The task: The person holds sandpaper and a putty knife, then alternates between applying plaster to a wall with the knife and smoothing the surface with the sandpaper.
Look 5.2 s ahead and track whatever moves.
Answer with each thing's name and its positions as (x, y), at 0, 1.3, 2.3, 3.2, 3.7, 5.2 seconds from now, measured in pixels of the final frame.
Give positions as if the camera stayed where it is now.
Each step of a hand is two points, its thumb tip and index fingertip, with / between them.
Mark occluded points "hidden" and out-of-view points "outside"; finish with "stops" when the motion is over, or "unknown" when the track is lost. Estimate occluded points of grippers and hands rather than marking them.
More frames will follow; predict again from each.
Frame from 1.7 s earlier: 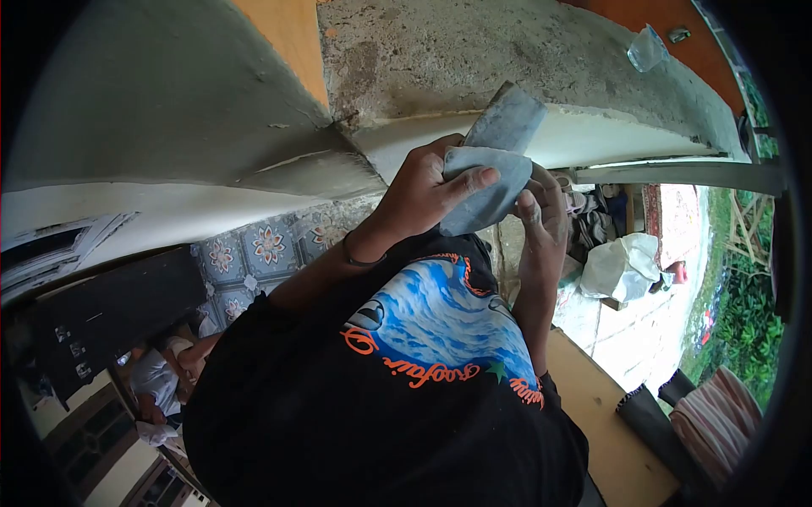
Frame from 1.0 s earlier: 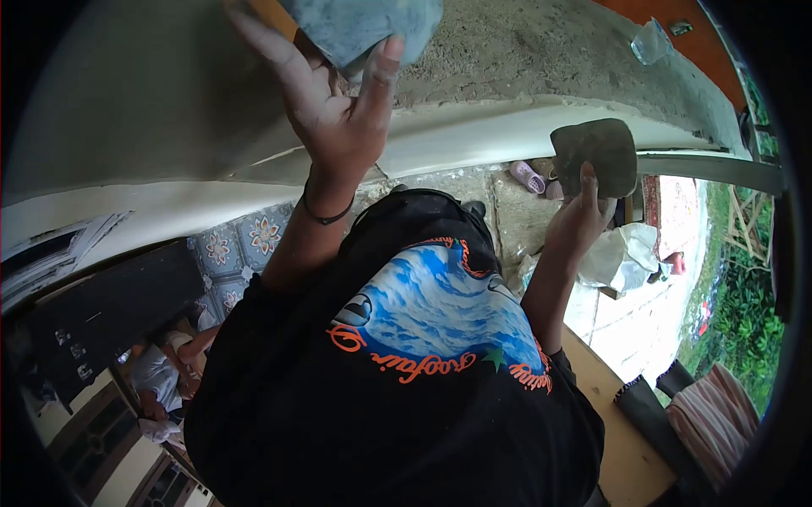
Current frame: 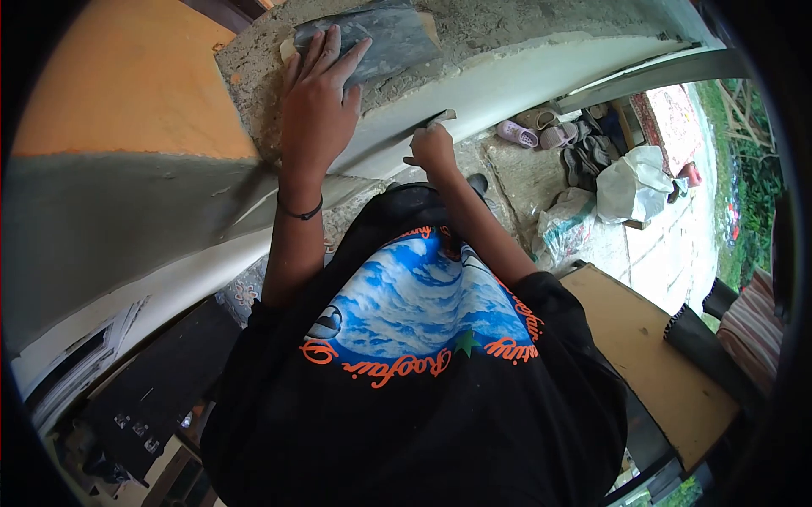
curled dark gray sandpaper: (434, 124) (407, 140) (417, 138) (455, 127) (457, 118) (492, 99)
left hand: (348, 81)/(368, 37) (348, 91)/(370, 45) (347, 89)/(369, 42) (360, 95)/(367, 47) (351, 87)/(373, 42) (356, 94)/(376, 47)
right hand: (406, 139)/(413, 135) (396, 141)/(392, 153) (399, 142)/(398, 158) (440, 128)/(434, 140) (434, 133)/(440, 134) (466, 111)/(497, 99)

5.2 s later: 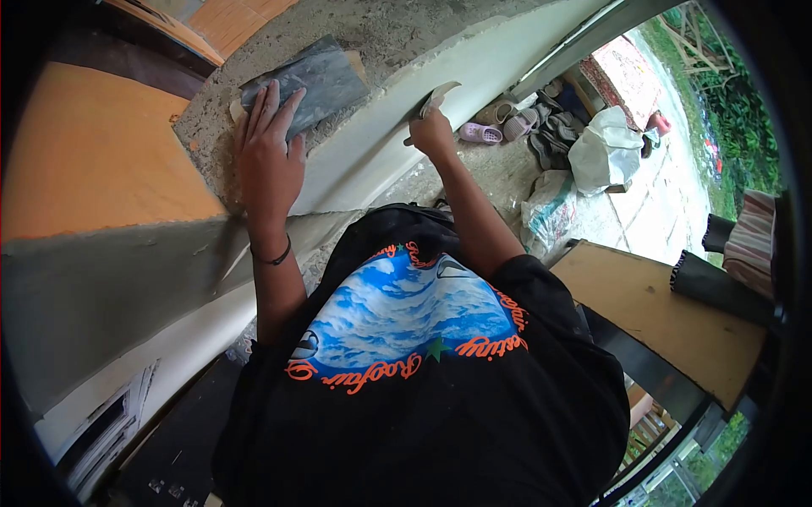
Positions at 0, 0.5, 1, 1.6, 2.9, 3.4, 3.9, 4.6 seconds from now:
folded rectangular gray sandpaper: (304, 86) (311, 72) (326, 174) (388, 125) (367, 183) (356, 191) (361, 199) (354, 206)
curled dark gray sandpaper: (433, 105) (414, 119) (479, 104) (440, 16) (226, 113) (225, 120) stops
left hand: (295, 133)/(300, 88) (288, 136)/(279, 111) (314, 199)/(332, 190) (370, 150)/(379, 144) (361, 179)/(368, 177) (353, 190)/(363, 181) (359, 197)/(347, 203) (357, 199)/(355, 202)
right hand: (410, 123)/(438, 103) (401, 145)/(402, 148) (466, 132)/(467, 113) (449, 46)/(435, 24) (231, 111)/(255, 120) (225, 116)/(253, 126) (219, 115)/(247, 125) (222, 113)/(245, 122)

